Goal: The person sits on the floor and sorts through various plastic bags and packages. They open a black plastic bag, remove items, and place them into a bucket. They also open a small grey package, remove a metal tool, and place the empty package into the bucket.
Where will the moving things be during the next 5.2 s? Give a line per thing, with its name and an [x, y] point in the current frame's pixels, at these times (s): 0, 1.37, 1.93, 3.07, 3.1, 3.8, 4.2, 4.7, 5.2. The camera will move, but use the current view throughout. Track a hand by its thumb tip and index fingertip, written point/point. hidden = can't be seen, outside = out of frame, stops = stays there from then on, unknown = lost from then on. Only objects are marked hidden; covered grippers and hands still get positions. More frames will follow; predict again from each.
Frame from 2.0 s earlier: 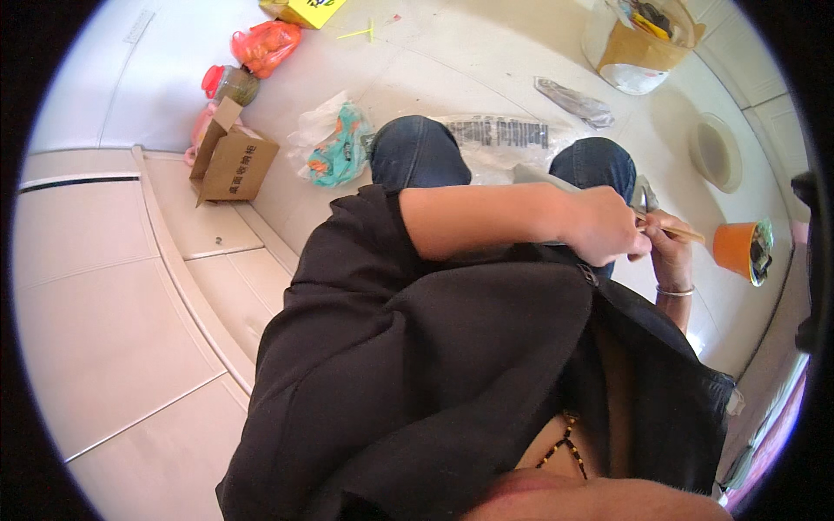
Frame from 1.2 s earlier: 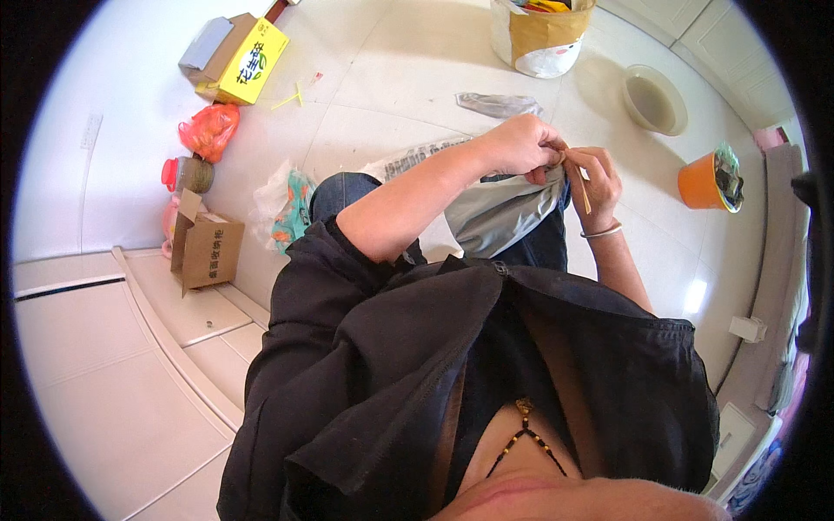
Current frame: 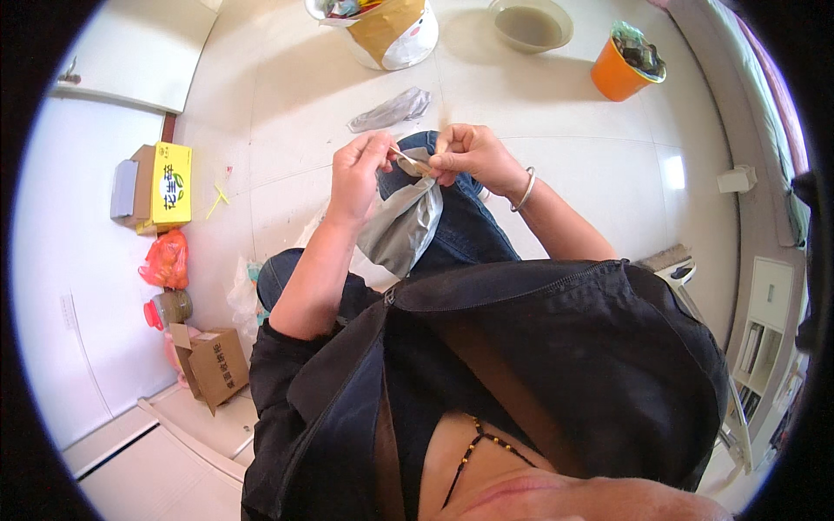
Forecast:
grey bag with tan handles: [401, 219] [424, 223] [429, 234] [441, 222] [439, 223] [424, 228] [426, 221] [423, 224] [400, 185]
left hand: [388, 138]/[396, 149] [404, 212]/[396, 216] [410, 186]/[413, 198] [432, 198]/[420, 204] [435, 201]/[422, 207] [418, 160]/[421, 162] [416, 159]/[419, 160] [410, 161]/[410, 160] [379, 134]/[387, 128]
right hand: [431, 158]/[441, 159] [427, 200]/[421, 202] [430, 212]/[426, 221] [440, 178]/[447, 170] [439, 178]/[447, 169] [424, 177]/[424, 163] [436, 172]/[451, 168] [447, 186]/[460, 185] [393, 180]/[389, 178]

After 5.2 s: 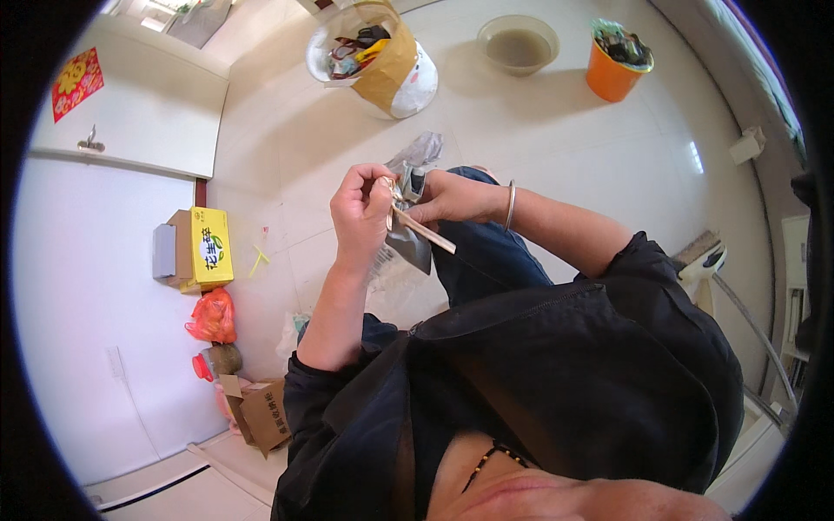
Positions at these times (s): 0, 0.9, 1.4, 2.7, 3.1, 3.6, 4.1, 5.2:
grey bag with tan handles: [409, 224] [343, 13] outside [385, 36] hidden hidden hidden hidden
left hand: [383, 181]/[389, 175] [310, 248]/[314, 245] [334, 257]/[337, 256] [363, 264]/[364, 267] [365, 265]/[366, 268] [365, 261]/[364, 265] [366, 266]/[366, 269] [301, 345]/[303, 351]
right hand: [403, 221]/[401, 220] outside outside [370, 21]/[368, 22] [387, 33]/[386, 31] [396, 40]/[395, 37] [408, 36]/[397, 31] [331, 40]/[327, 37]

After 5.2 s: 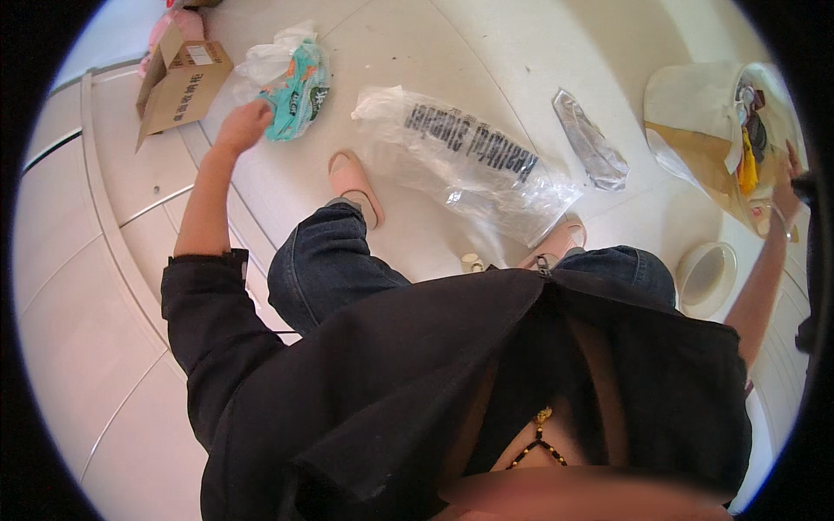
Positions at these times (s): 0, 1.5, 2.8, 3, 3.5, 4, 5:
white plastic bag with black Chinese lettering: [257, 76] [264, 96] [395, 97] [411, 97] [421, 52] [410, 80] [442, 50]
left hand: [271, 115]/[267, 117] [310, 95]/[310, 83] [350, 85]/[342, 63] [358, 89]/[365, 84] [321, 59]/[326, 59] [321, 49]/[325, 40] [338, 69]/[342, 57]
right hand: [784, 152]/[787, 141] [456, 199]/[461, 191] [447, 91]/[451, 75] [477, 80]/[482, 61] [534, 90]/[538, 91] [480, 74]/[488, 73] [555, 62]/[556, 63]

